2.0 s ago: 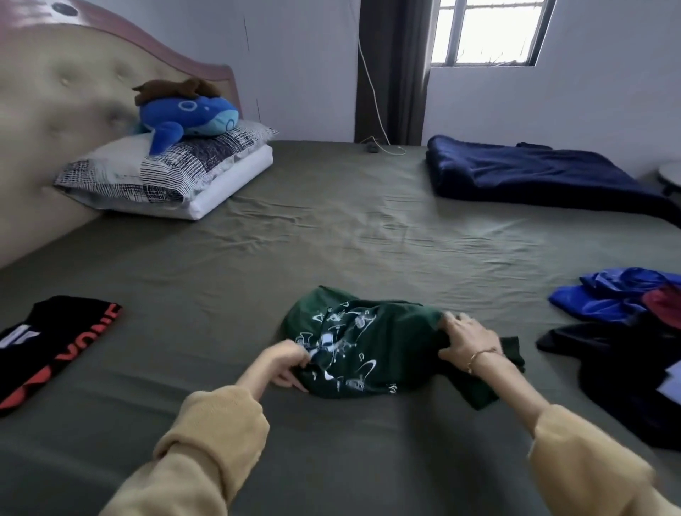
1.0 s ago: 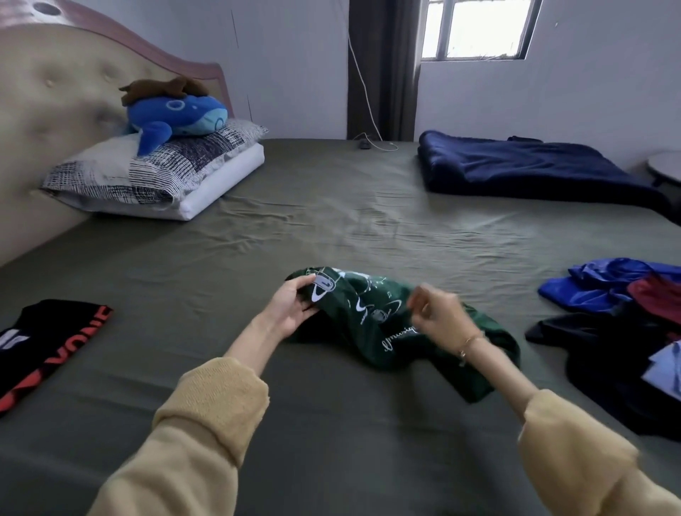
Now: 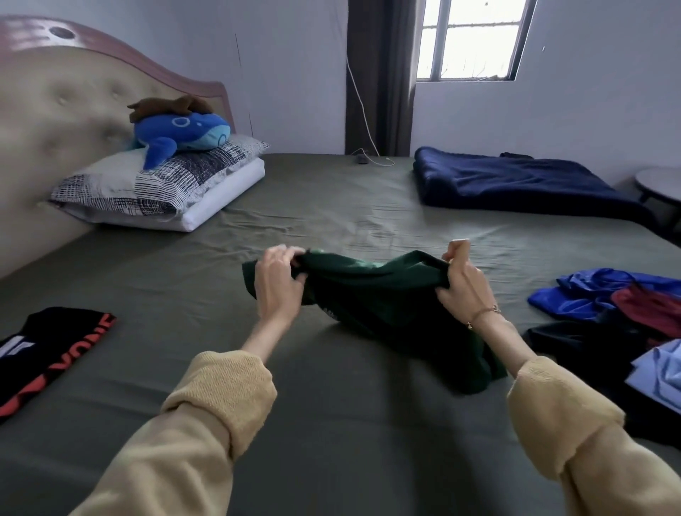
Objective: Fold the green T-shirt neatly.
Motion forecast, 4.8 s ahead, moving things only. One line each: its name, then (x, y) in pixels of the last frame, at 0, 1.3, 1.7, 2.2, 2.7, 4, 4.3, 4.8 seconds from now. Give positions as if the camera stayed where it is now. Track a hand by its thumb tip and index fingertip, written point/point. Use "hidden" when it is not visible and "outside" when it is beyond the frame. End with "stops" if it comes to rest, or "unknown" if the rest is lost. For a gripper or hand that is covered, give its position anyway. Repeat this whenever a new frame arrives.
green printed T-shirt: (383, 303) (367, 334) (368, 322) (359, 351) (363, 353) (371, 358) (371, 359) (380, 362)
left hand: (300, 275)/(301, 252) (284, 297)/(284, 291) (250, 260)/(265, 248) (270, 344)/(280, 339) (276, 360)/(288, 352) (282, 364)/(291, 354) (274, 359)/(287, 352) (269, 348)/(284, 341)
right hand: (444, 282)/(447, 257) (433, 302)/(432, 279) (442, 293)/(438, 283) (423, 367)/(429, 363) (461, 368)/(468, 361) (478, 377)/(493, 391) (492, 365)/(495, 367) (527, 320)/(521, 326)

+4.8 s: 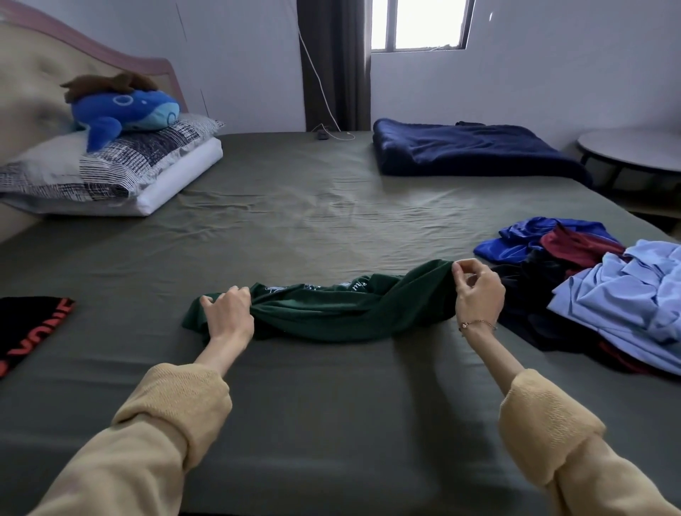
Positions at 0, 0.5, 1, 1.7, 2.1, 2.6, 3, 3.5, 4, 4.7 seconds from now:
green printed T-shirt: (335, 311) (332, 310) (313, 300) (275, 161) (269, 97) (292, 139) (306, 33) (308, 128) (316, 242) (310, 282)
left hand: (232, 310)/(247, 303) (224, 304)/(237, 299) (215, 260)/(217, 259) (155, 130)/(165, 130) (148, 31)/(161, 34) (204, 81)/(207, 85) outside (225, 142)/(231, 142) (223, 301)/(236, 303) (200, 371)/(208, 360)
right hand: (459, 260)/(456, 266) (420, 266)/(424, 259) (357, 234)/(356, 226) (356, 65)/(375, 38) (393, 1)/outside (379, 48)/(385, 54) outside (408, 135)/(419, 144) (427, 307)/(440, 317) (456, 384)/(479, 373)

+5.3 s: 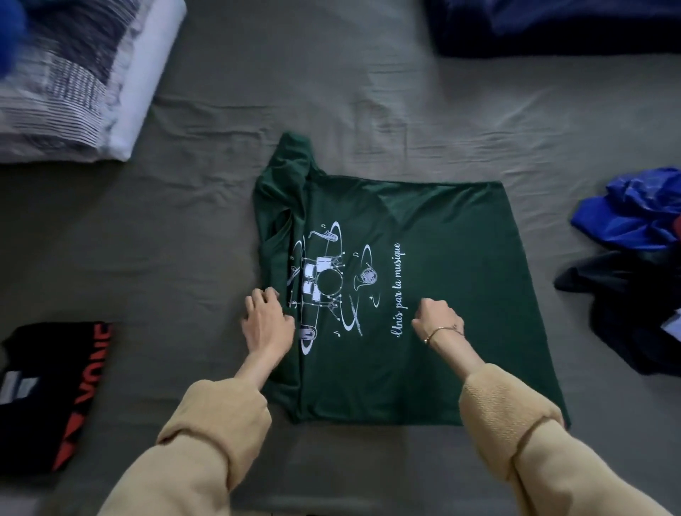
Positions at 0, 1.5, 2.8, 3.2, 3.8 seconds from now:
green printed T-shirt: (388, 298) (367, 273) (373, 277) (367, 278) (372, 282)
left hand: (283, 310)/(273, 295) (212, 325)/(206, 329) (204, 333)/(201, 332) (200, 334)/(200, 339) (209, 392)/(210, 388)
right hand: (420, 316)/(417, 314) (215, 234)/(219, 232) (232, 359)/(235, 347) (235, 414)/(216, 412) (288, 411)/(300, 428)

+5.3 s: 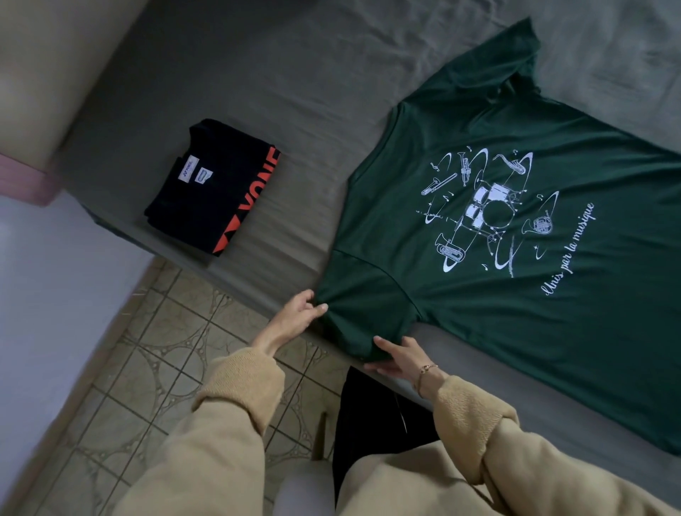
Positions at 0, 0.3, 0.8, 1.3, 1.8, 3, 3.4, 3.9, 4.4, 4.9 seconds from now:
green printed T-shirt: (537, 234) (536, 235) (537, 233) (535, 240) (535, 240) (535, 238) (534, 225) (543, 227) (543, 233) (526, 246)
left hand: (327, 306)/(330, 293) (328, 315)/(322, 315) (329, 323)/(309, 316) (349, 221)/(337, 225) (355, 148)/(351, 157) (490, 17)/(480, 26) (490, 8)/(476, 26) (484, 15)/(469, 16) (553, 89)/(557, 64) (606, 146)/(614, 121)
right hand: (371, 337)/(373, 343) (388, 324)/(391, 335) (384, 329)/(405, 354) (410, 257)/(415, 268) (463, 157)/(463, 159) (547, 73)/(550, 86) (554, 62)/(563, 69) (542, 86)/(552, 96) (588, 124)/(616, 102) outside

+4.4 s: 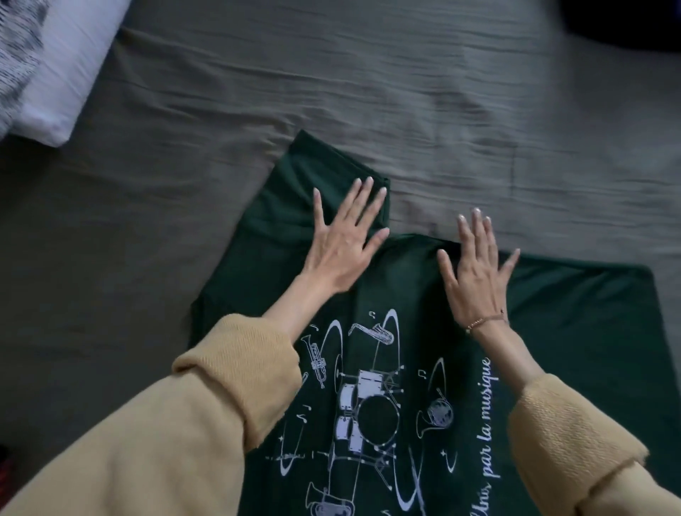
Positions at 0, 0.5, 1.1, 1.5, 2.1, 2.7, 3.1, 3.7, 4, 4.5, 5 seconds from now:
green printed T-shirt: (447, 410) (436, 408) (423, 404) (426, 408) (455, 426) (459, 431) (466, 435) (475, 443) (475, 443) (481, 455) (473, 446)
left hand: (388, 229)/(383, 188) (476, 279)/(473, 239) (604, 430)/(596, 409) outside outside outside outside outside outside outside outside
right hand: (446, 251)/(466, 216) (629, 309)/(661, 302) (639, 350)/(648, 344) (643, 355)/(645, 350) (633, 310)/(632, 302) (638, 307)/(638, 298) (654, 305)/(647, 305) (673, 361)/outside outside outside outside

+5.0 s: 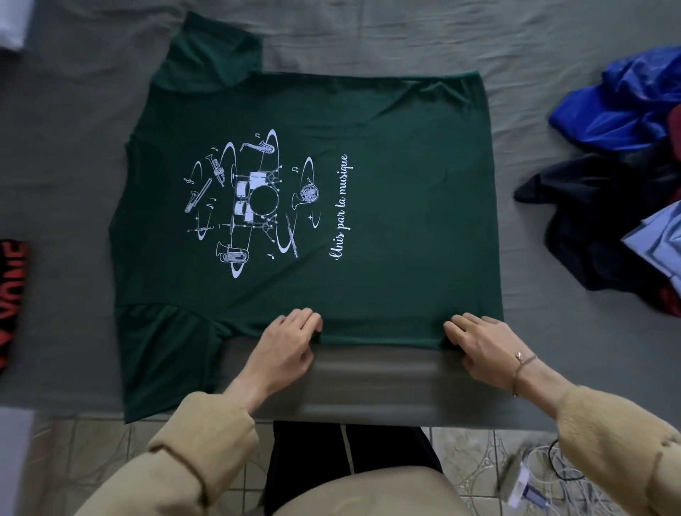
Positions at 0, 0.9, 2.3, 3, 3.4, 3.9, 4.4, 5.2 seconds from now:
green printed T-shirt: (321, 204) (313, 208) (318, 178) (305, 180) (318, 175) (315, 177) (311, 177) (309, 176)
left hand: (297, 354)/(312, 335) (217, 320)/(224, 320) (191, 220)/(198, 213) (161, 270)/(171, 247) (149, 185)/(146, 197) (153, 192)/(147, 207) (152, 193)/(140, 208) (144, 196)/(136, 196)
right hand: (480, 373)/(459, 345) (471, 329)/(469, 319) (386, 220)/(383, 212) (249, 245)/(231, 227) (208, 149)/(234, 165) (208, 151)/(206, 136) (193, 129)/(212, 113) (245, 148)/(265, 147)

